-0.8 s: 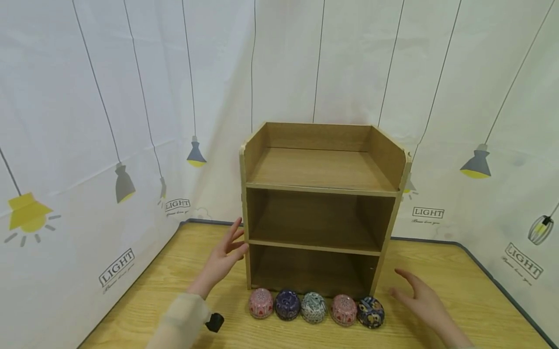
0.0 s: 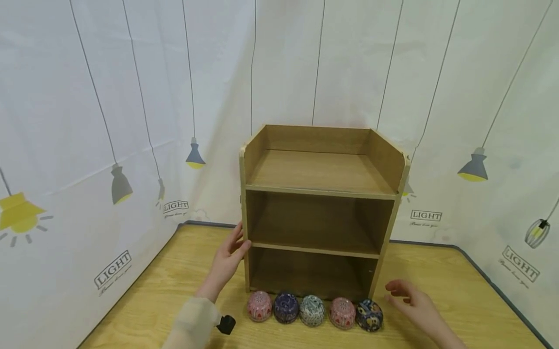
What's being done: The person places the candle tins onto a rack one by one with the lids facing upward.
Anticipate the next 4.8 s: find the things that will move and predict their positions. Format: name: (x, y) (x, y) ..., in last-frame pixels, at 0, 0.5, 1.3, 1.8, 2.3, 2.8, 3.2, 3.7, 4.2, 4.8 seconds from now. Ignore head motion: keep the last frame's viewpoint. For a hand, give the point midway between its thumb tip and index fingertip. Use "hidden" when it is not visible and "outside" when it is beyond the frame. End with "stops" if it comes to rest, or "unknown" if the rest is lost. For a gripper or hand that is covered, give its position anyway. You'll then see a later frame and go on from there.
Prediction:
right hand: (380, 284) (376, 291) (367, 302) (361, 303) (358, 306) stops

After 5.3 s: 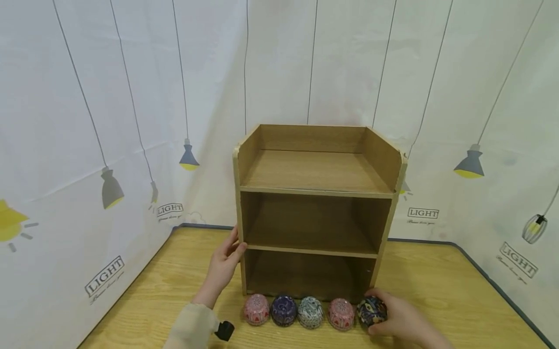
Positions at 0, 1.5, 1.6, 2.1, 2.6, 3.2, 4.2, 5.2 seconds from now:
dark blue and yellow floral candle tin: (372, 311) (371, 302) (370, 302) (369, 299) (371, 294) (364, 293) (361, 291) (358, 286)
right hand: (362, 306) (360, 298) (360, 298) (359, 293) (360, 285) (352, 286) (347, 286) (347, 281)

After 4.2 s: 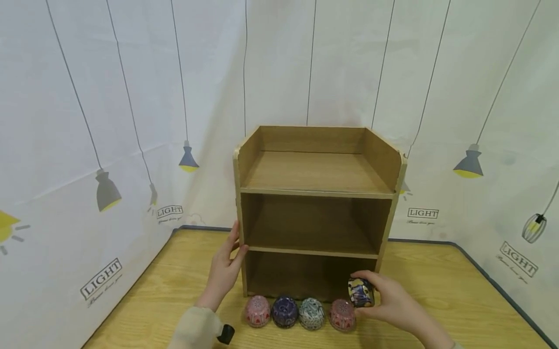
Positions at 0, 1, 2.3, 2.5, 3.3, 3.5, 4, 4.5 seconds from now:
dark blue and yellow floral candle tin: (362, 292) (359, 287) (356, 284) (358, 284) (357, 281) (357, 277) (354, 271) (352, 266)
right hand: (348, 286) (348, 282) (343, 279) (344, 278) (343, 274) (343, 269) (341, 264) (339, 258)

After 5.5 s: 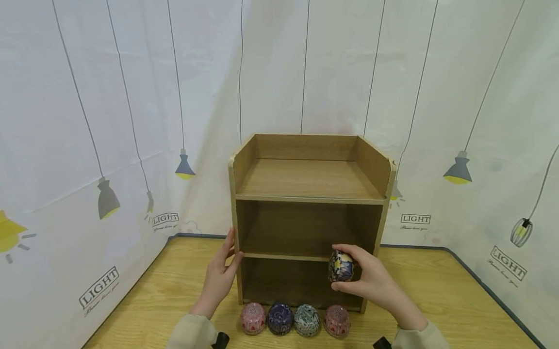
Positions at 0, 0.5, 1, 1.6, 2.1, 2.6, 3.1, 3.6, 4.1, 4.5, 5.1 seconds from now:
dark blue and yellow floral candle tin: (341, 267) (340, 265) (338, 265) (335, 264) (332, 264) (331, 262) (330, 260) (329, 257) (326, 253) (325, 250) (322, 236)
right hand: (330, 261) (329, 259) (328, 260) (325, 257) (322, 259) (322, 257) (322, 253) (321, 248) (320, 246) (317, 244) (315, 232)

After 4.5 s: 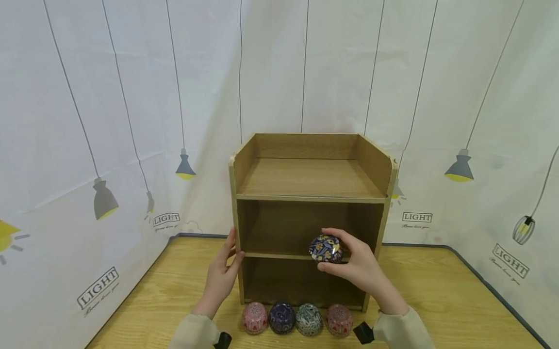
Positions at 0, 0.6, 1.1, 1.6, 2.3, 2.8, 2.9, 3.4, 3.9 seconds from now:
dark blue and yellow floral candle tin: (326, 249) (323, 235) (321, 226) (318, 216) (310, 195) (303, 184) (302, 183) (300, 173) (293, 169)
right hand: (319, 243) (316, 231) (316, 223) (313, 213) (305, 193) (297, 181) (297, 180) (295, 170) (287, 165)

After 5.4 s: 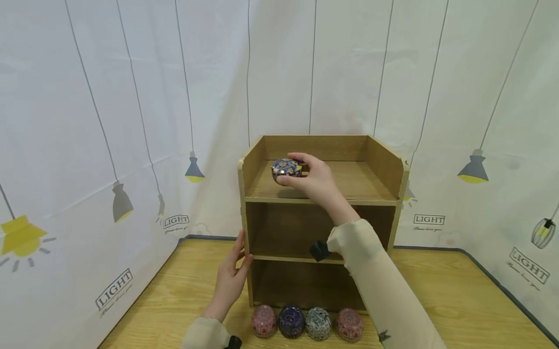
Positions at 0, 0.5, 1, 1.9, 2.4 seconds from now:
dark blue and yellow floral candle tin: (286, 172) (283, 172) (280, 173) (274, 177) (271, 180)
right hand: (283, 166) (280, 167) (277, 169) (272, 172) (269, 175)

